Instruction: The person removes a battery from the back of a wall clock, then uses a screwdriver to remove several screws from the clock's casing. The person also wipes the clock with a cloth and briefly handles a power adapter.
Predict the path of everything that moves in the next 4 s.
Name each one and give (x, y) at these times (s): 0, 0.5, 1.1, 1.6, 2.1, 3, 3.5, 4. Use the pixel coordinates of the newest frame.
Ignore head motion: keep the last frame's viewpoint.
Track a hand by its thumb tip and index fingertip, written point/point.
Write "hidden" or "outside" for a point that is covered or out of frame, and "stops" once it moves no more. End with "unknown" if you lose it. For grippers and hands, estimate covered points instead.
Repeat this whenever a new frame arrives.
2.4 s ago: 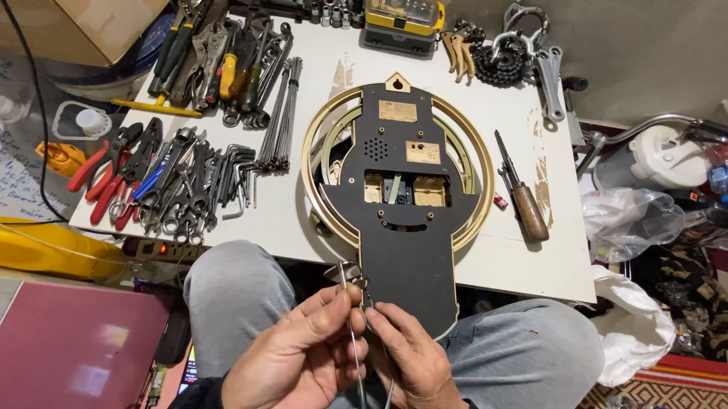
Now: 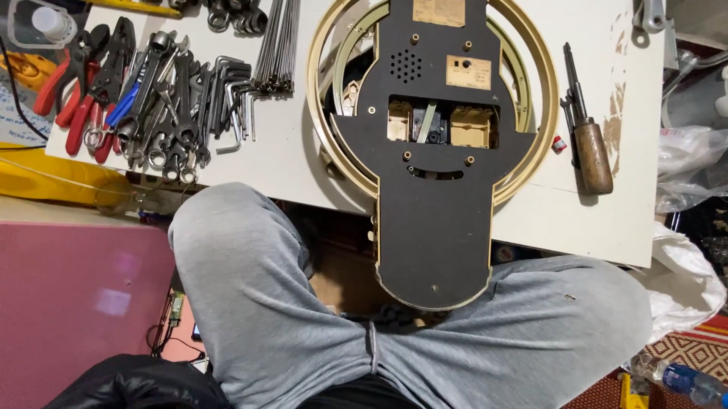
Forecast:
black and gold wall clock: (438, 128) (438, 128) (438, 128) (431, 131) (432, 134) (431, 140) (430, 143) (439, 137)
wooden-handled screwdriver: (586, 134) (586, 134) (586, 134) (586, 134) (575, 132) hidden hidden (584, 92)

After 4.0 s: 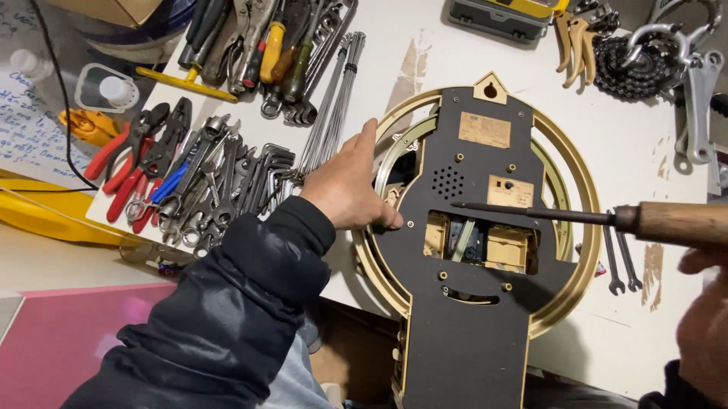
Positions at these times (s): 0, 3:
black and gold wall clock: (478, 247) (490, 233)
wooden-handled screwdriver: (643, 222) outside
left hand: (401, 229)/(364, 117) outside/(465, 404)
right hand: outside/(708, 245) outside

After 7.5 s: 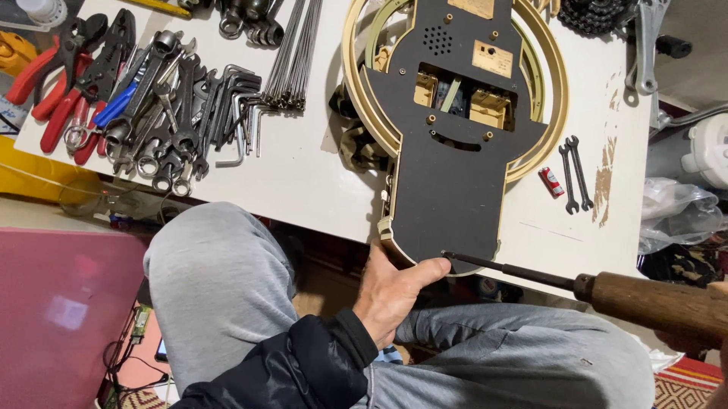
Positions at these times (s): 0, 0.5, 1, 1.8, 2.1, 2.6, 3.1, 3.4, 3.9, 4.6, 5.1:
wooden-handled screwdriver: hidden (569, 275) (556, 274) (569, 260) (571, 253) (567, 263) (564, 255) (559, 272) (569, 271) (571, 277) (562, 267)
left hand: (438, 269)/(416, 226) (440, 270)/(414, 232) (442, 271)/(418, 232) (448, 274)/(417, 229) (448, 274)/(419, 233) (449, 274)/(419, 228) (447, 277)/(397, 221) (443, 275)/(376, 212) (446, 258)/(455, 246) (449, 258)/(442, 256) (447, 257)/(436, 258)

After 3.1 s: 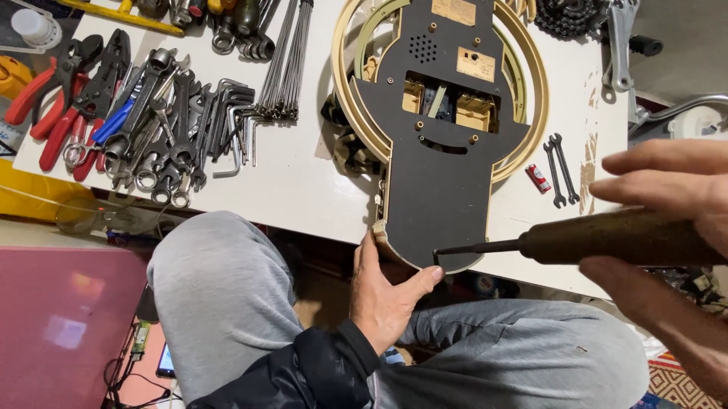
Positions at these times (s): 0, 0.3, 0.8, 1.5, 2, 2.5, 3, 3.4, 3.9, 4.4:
wooden-handled screwdriver: (540, 244) (535, 261) (542, 258) (548, 265) (542, 257) (555, 266) (570, 264) (576, 264) stops
left hand: (436, 275)/(385, 224) (432, 273)/(364, 215) (433, 256)/(441, 244) (436, 256)/(429, 254) (434, 255)/(424, 256) (436, 259)/(439, 250) (437, 258)/(447, 244) (436, 256)/(446, 243) (438, 256)/(436, 249) (438, 256)/(440, 249)
right hand: (593, 278)/(609, 187) (599, 304)/(605, 202) (575, 297)/(611, 208) (607, 273)/(619, 216) (615, 302)/(627, 214) (628, 302)/(632, 222) (607, 290)/(640, 224) (627, 281)/(645, 214) (634, 303)/(668, 210) (624, 287)/(671, 206)

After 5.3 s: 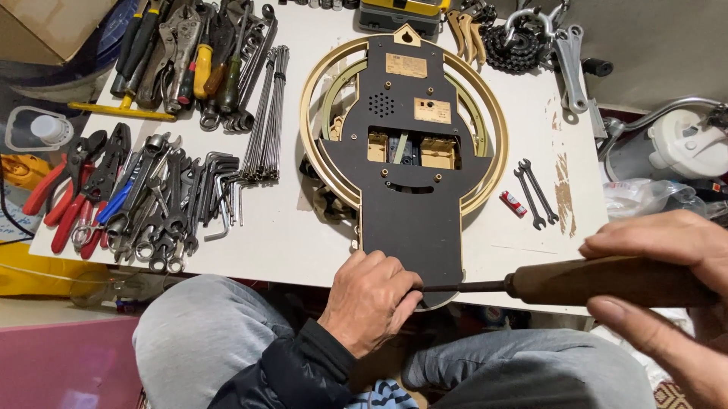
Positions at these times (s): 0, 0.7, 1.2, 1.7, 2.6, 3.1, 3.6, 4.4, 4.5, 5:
black and gold wall clock: (412, 152) (412, 152) (412, 152) (412, 152) (412, 152) (412, 152) (407, 155) (437, 110) stops
wooden-handled screwdriver: (526, 284) (669, 218) (603, 251) (577, 240) (575, 221) (586, 239) stops
black and tan striped cloth: (325, 195) (325, 195) (325, 195) (325, 195) (325, 195) (325, 195) (311, 186) (318, 193) (315, 187) (312, 183)
left hand: (418, 289)/(415, 284) (459, 279)/(458, 273) (511, 252)/(507, 257) (392, 210)/(395, 211) (299, 230)/(291, 236) (302, 239)/(305, 239) (322, 227)/(321, 226) (306, 200)/(301, 194) (324, 207)/(319, 201) (288, 149)/(284, 145)
right hand: (594, 309)/(597, 244) outside (594, 278)/(618, 264) (554, 250)/(571, 238) (547, 220)/(556, 207) (472, 223)/(467, 237) (430, 234)/(419, 239) (503, 183)/(491, 177) (500, 183)/(489, 175) (494, 188)/(483, 178)

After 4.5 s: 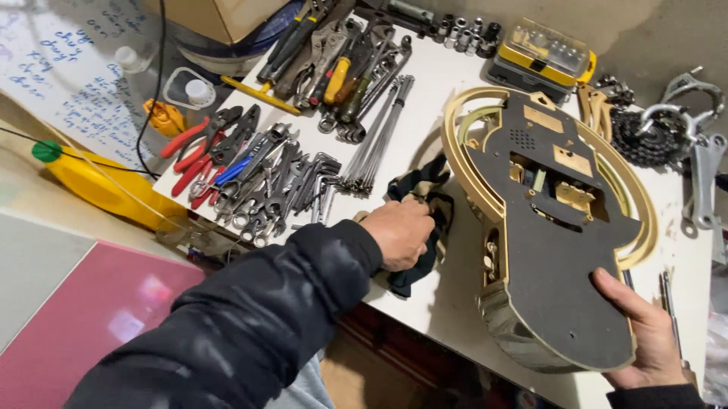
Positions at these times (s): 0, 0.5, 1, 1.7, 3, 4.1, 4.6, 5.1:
black and gold wall clock: (553, 191) (554, 194) (532, 200) (535, 204) (530, 222) (542, 218) stops
black and tan striped cloth: (416, 225) (408, 220) (380, 210) (382, 217) (383, 223) (397, 188) stops
left hand: (418, 245)/(414, 239) (398, 183)/(394, 179) (352, 161)/(340, 145) (369, 187)/(372, 179) (408, 190)/(409, 197) (577, 280)/(571, 289) (551, 242)/(548, 252) (542, 241)/(539, 252)
right hand: (606, 282)/(593, 270) (601, 284)/(585, 270) (568, 284)/(550, 288) (569, 289)/(550, 292) (543, 298)/(523, 307) (604, 290)/(598, 282) (644, 252)/(640, 250) (644, 251)/(639, 246)

